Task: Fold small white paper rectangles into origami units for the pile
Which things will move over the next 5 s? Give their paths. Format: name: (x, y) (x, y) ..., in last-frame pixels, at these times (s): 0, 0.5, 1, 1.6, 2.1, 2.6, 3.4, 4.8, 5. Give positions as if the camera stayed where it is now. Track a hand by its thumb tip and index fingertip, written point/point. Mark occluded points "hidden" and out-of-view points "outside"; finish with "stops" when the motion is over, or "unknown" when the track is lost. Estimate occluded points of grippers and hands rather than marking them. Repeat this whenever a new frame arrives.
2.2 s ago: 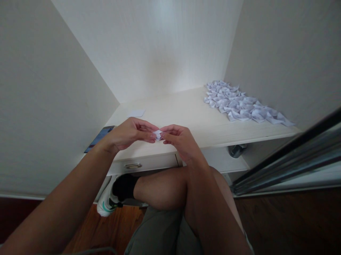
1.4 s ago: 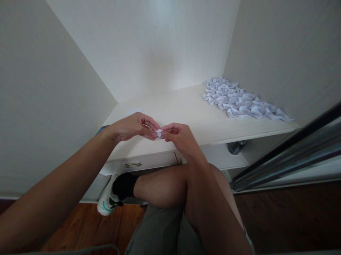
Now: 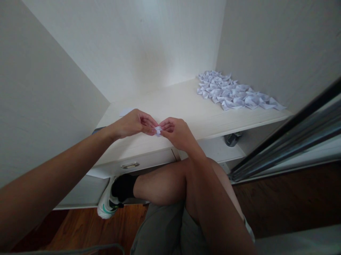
folded white origami unit: (158, 130) (159, 130) (160, 129) (161, 125) (161, 127) (163, 121) (161, 121) (135, 172) (131, 190)
left hand: (157, 135)/(158, 128) (159, 135)/(160, 131) (160, 135)/(159, 130) (159, 127)/(159, 127) (161, 131)/(160, 131) (159, 122)/(161, 123) (158, 122)/(159, 120) (113, 177)/(131, 187) unknown
right hand: (158, 131)/(159, 129) (160, 131)/(160, 127) (162, 130)/(161, 125) (163, 127)/(162, 124) (162, 130)/(161, 125) (164, 122)/(163, 118) (165, 121)/(160, 118) (155, 168)/(135, 183) (151, 191)/(130, 205)

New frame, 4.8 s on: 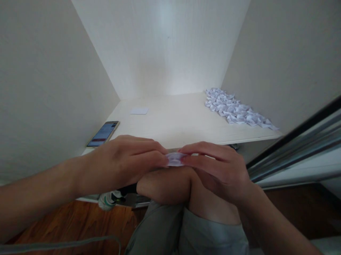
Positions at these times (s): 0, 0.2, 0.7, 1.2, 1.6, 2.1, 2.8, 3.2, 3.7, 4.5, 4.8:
folded white origami unit: (175, 159) (175, 172) (166, 180) (169, 184) (167, 180) (167, 189) (172, 159) (174, 156) (171, 156) (175, 152) (176, 154)
right hand: (190, 158)/(176, 168) (189, 175)/(178, 182) (169, 188)/(168, 183) (169, 182)/(170, 186) (174, 187)/(171, 188) (176, 184)/(179, 200) (174, 156)/(178, 163) (174, 158)/(177, 160) (175, 166)/(176, 162) (180, 152)/(180, 154) (183, 154)/(180, 155)

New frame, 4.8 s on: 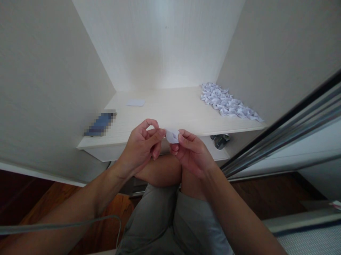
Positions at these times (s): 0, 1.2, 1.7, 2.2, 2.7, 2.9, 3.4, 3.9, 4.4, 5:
folded white origami unit: (172, 136) (171, 192) (175, 170) (184, 155) (202, 140) (206, 126) (219, 111) (218, 111) (214, 111) (215, 110)
left hand: (169, 130)/(159, 129) (150, 207)/(166, 219) unknown
right hand: (178, 135)/(176, 138) (184, 209)/(179, 224) (185, 192)/(172, 199) (190, 164)/(180, 168) (209, 145)/(200, 146) (213, 134)/(204, 135) (219, 113)/(216, 110) (218, 113)/(219, 112) (212, 111)/(214, 110) (203, 116)/(207, 120)

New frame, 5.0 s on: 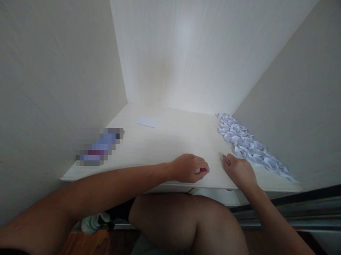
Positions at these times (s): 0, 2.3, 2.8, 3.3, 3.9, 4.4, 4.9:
left hand: (204, 173)/(205, 175) (198, 219)/(193, 220) unknown
right hand: (223, 157)/(227, 163) (146, 127)/(149, 119) (148, 128)/(150, 121) (148, 128)/(151, 120) (148, 126)/(148, 118) (149, 125)/(146, 114) (151, 117)/(153, 112)

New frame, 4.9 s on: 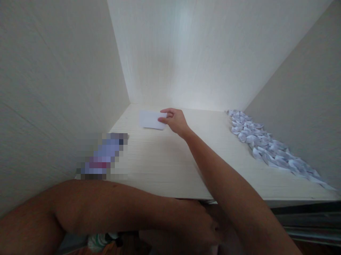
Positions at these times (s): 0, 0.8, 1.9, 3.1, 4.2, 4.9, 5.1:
small white paper rectangle: (155, 120) (209, 154) (219, 164) (222, 158) (228, 167) (224, 166) (225, 167)
left hand: (211, 244)/(211, 237) (210, 151)/(204, 152) (224, 169)/(218, 158) (209, 148)/(211, 152) (223, 162)/(218, 164) (221, 160)/(214, 150) (220, 158)/(215, 154)
right hand: (158, 119)/(159, 112) (223, 166)/(219, 171) (223, 169)/(224, 172) (233, 157)/(234, 164) (239, 164)/(240, 165) (232, 165)/(229, 167) (233, 165)/(232, 166)

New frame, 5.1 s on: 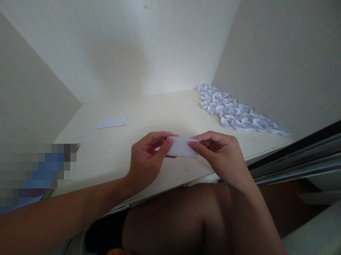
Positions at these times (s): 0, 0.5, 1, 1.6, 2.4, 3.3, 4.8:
small white paper rectangle: (182, 147) (183, 149) (185, 150) (186, 151) (188, 153) (187, 157) (178, 149)
left hand: (175, 139)/(172, 135) (176, 141)/(173, 136) (177, 144)/(175, 139) (176, 145)/(176, 140) (179, 147)/(178, 144) (182, 150)/(179, 143) (191, 161)/(183, 153)
right hand: (187, 143)/(191, 143) (189, 142)/(192, 138) (191, 142)/(194, 139) (191, 143)/(193, 139) (188, 144)/(185, 144) (185, 148)/(183, 153) (182, 144)/(181, 150)

